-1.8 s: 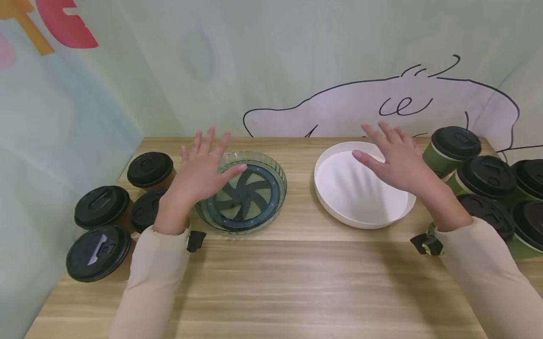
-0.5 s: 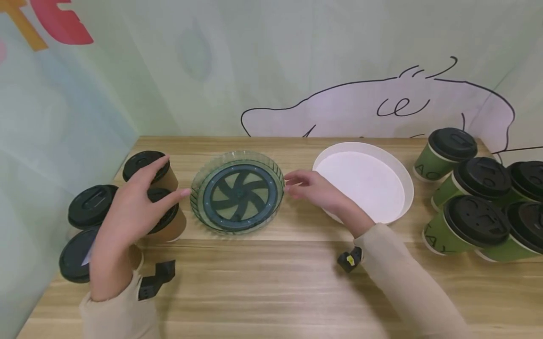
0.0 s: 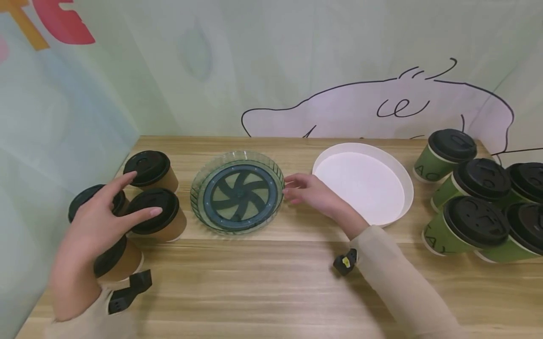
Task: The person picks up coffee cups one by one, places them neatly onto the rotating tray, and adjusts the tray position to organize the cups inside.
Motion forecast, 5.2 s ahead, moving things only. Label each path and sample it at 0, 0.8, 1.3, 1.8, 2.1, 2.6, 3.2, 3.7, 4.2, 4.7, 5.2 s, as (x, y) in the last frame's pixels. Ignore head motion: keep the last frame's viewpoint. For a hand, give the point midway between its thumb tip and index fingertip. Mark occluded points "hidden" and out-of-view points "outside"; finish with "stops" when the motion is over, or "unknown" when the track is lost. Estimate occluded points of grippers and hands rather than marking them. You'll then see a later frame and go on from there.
brown coffee cup with black lid: (159, 215) (158, 214) (157, 212) (163, 192) (175, 177) (195, 170) (203, 173) (203, 173) (211, 164) stops
left hand: (139, 188) (143, 199) (142, 200) (143, 180) (158, 164) (183, 155) (190, 161) (186, 161) (179, 163) (158, 170) (113, 195)

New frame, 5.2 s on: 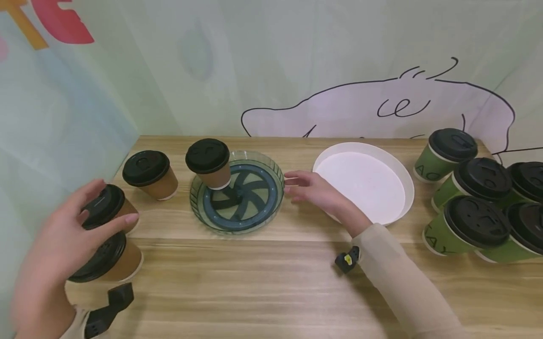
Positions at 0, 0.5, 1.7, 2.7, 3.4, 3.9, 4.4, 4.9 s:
brown coffee cup with white-tabbed black lid: (109, 258) (109, 258) (106, 250) (149, 205) (189, 175) (199, 178) stops
left hand: (112, 194) (89, 216) (87, 233) (128, 188) (173, 160) (185, 163) stops

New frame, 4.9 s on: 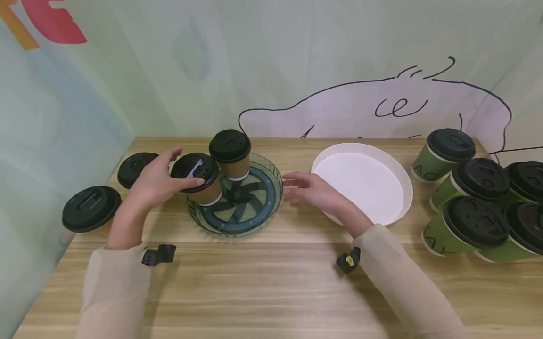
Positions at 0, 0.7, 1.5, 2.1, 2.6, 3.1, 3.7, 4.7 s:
brown coffee cup with white-tabbed black lid: (199, 178) (226, 157) stops
brown coffee cup with black lid: (92, 211) (92, 211) (92, 211) (92, 211) (102, 215) (101, 216) (104, 211) (157, 193)
left hand: (185, 162) (143, 162) (88, 181) (77, 192) (79, 197) (79, 199) (81, 192) (139, 169)

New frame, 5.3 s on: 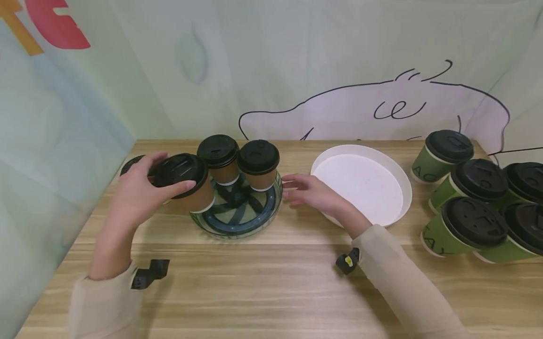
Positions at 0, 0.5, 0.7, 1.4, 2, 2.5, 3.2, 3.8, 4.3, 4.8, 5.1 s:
brown coffee cup with black lid: (187, 183) (198, 188) (197, 190) (197, 187) (199, 185) (200, 174) stops
brown coffee cup with black lid: (131, 166) (131, 166) (131, 166) (131, 166) (131, 166) (131, 166) (131, 166) (150, 176) (149, 177) (150, 183) (150, 186)
left hand: (170, 166) (185, 174) (185, 176) (185, 174) (186, 172) (170, 156) (145, 151) (136, 158) (135, 160) (137, 166) (136, 168)

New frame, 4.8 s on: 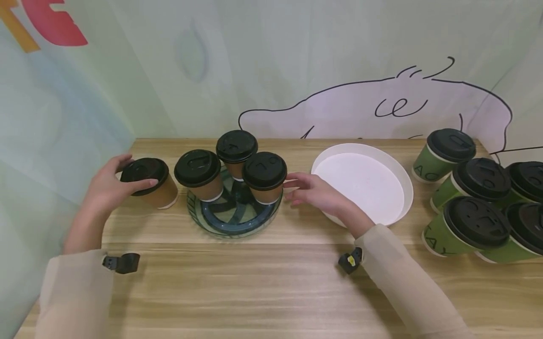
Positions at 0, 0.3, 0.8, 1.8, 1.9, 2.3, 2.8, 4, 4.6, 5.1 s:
green translucent rotating tray: (235, 198) (235, 198) (234, 199) (234, 203) (234, 204) (235, 206) stops
brown coffee cup with black lid: (150, 183) (150, 185) (156, 194) (191, 197) (195, 196) (206, 201) stops
left hand: (137, 164) (137, 167) (142, 173) (179, 179) (185, 180) (197, 185) (199, 189) (194, 183) (223, 172) (275, 172)
right hand: (276, 186) (277, 186) (277, 186) (275, 187) (275, 187) (277, 187) (277, 187) (281, 185) (301, 161) (315, 153)

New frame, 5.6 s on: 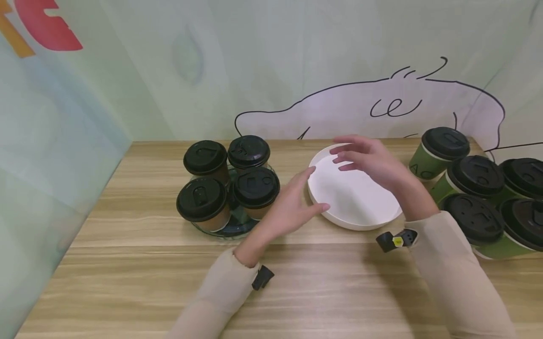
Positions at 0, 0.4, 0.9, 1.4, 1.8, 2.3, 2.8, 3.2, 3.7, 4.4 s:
green coffee cup with black lid: (473, 218) (473, 218) (473, 218) (473, 218) (473, 218) (473, 218) (458, 221) (457, 222) (455, 218) (433, 190)
right hand: (324, 148) (328, 152) (341, 160) (376, 167) (419, 173) (452, 191) (453, 200) (453, 204) (454, 200) (433, 175)

